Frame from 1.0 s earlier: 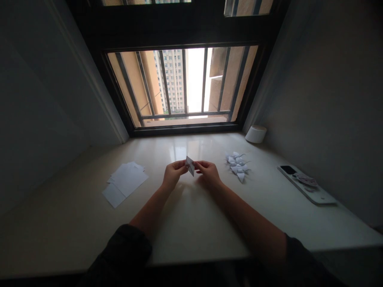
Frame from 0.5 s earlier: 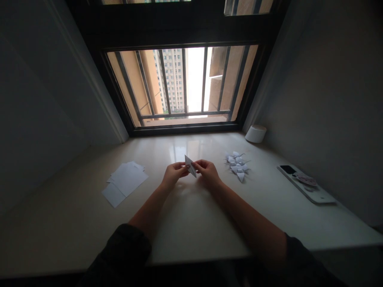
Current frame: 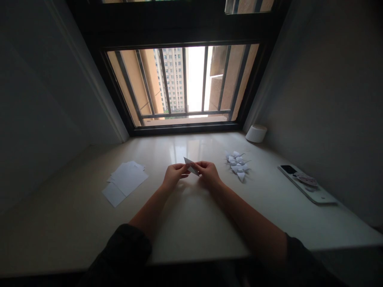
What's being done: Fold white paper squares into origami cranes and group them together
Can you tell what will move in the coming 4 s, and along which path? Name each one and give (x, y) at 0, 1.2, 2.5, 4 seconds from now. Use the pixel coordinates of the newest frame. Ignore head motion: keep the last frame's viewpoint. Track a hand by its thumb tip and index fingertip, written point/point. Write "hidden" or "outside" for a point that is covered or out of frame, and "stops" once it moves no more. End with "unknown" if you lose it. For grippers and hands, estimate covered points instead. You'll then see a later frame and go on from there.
partly folded white origami paper: (191, 166) (187, 167) (183, 166) (185, 163)
left hand: (190, 165)/(191, 167) (188, 162)/(189, 163) (182, 158)/(184, 161) (187, 162)/(187, 161)
right hand: (192, 164)/(192, 166) (189, 168)/(187, 172) (186, 169)/(186, 172) (190, 169)/(189, 163)

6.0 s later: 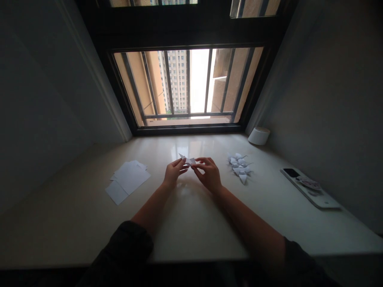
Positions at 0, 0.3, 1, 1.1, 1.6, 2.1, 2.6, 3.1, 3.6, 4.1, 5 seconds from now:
left hand: (186, 159)/(188, 160) (190, 162)/(186, 157) (191, 163)/(188, 156) (191, 163)/(188, 156) (190, 163)/(188, 156) (189, 166)/(189, 157) (192, 169)/(193, 161) (193, 170)/(194, 163) (196, 173)/(197, 167) (189, 171)/(191, 163) (189, 170)/(189, 161)

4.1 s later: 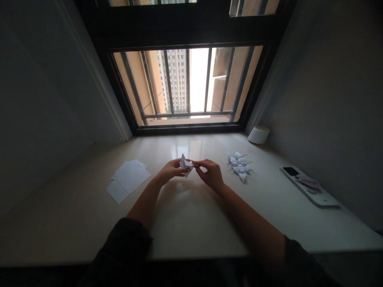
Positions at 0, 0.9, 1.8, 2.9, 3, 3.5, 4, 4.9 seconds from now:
partly folded white origami paper: (186, 164) (185, 164) (185, 164) (189, 162) (190, 162) (192, 163) (196, 161) (194, 161)

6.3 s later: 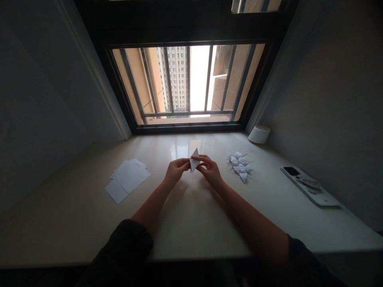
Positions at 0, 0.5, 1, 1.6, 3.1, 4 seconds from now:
right hand: (195, 165)/(193, 157) (196, 164)/(194, 159) (197, 162)/(197, 159) (199, 159)/(197, 158) (193, 165)/(192, 166) (191, 168)/(190, 170)

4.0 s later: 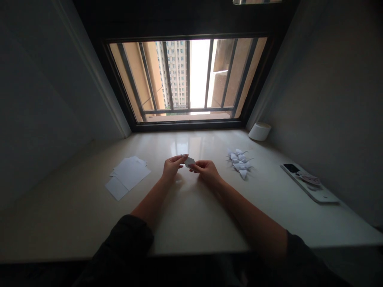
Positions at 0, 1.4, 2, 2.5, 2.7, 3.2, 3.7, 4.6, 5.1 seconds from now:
left hand: (187, 156)/(187, 156) (190, 158)/(192, 159) (185, 155)/(189, 156) (184, 154)/(188, 156) (183, 154)/(187, 155) (182, 153)/(188, 155) (174, 150)/(182, 150) (184, 154)/(186, 157) (190, 160)/(187, 151)
right hand: (191, 165)/(189, 167) (191, 164)/(188, 166) (190, 165)/(188, 167) (189, 166)/(189, 169) (189, 166)/(188, 169) (189, 166)/(189, 170) (190, 165)/(189, 168) (188, 167)/(191, 173) (193, 162)/(195, 160)

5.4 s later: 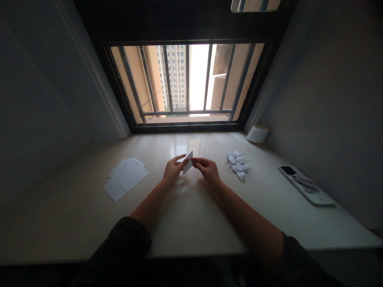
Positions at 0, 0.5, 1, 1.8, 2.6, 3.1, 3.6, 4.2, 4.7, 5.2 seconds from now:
partly folded white origami paper: (187, 163) (186, 163) (193, 157) stops
left hand: (189, 160)/(187, 156) (187, 158)/(186, 164) (192, 162)/(192, 157) (190, 163)/(190, 158) (190, 163)/(190, 159) (190, 162)/(188, 160) (189, 161)/(188, 160) stops

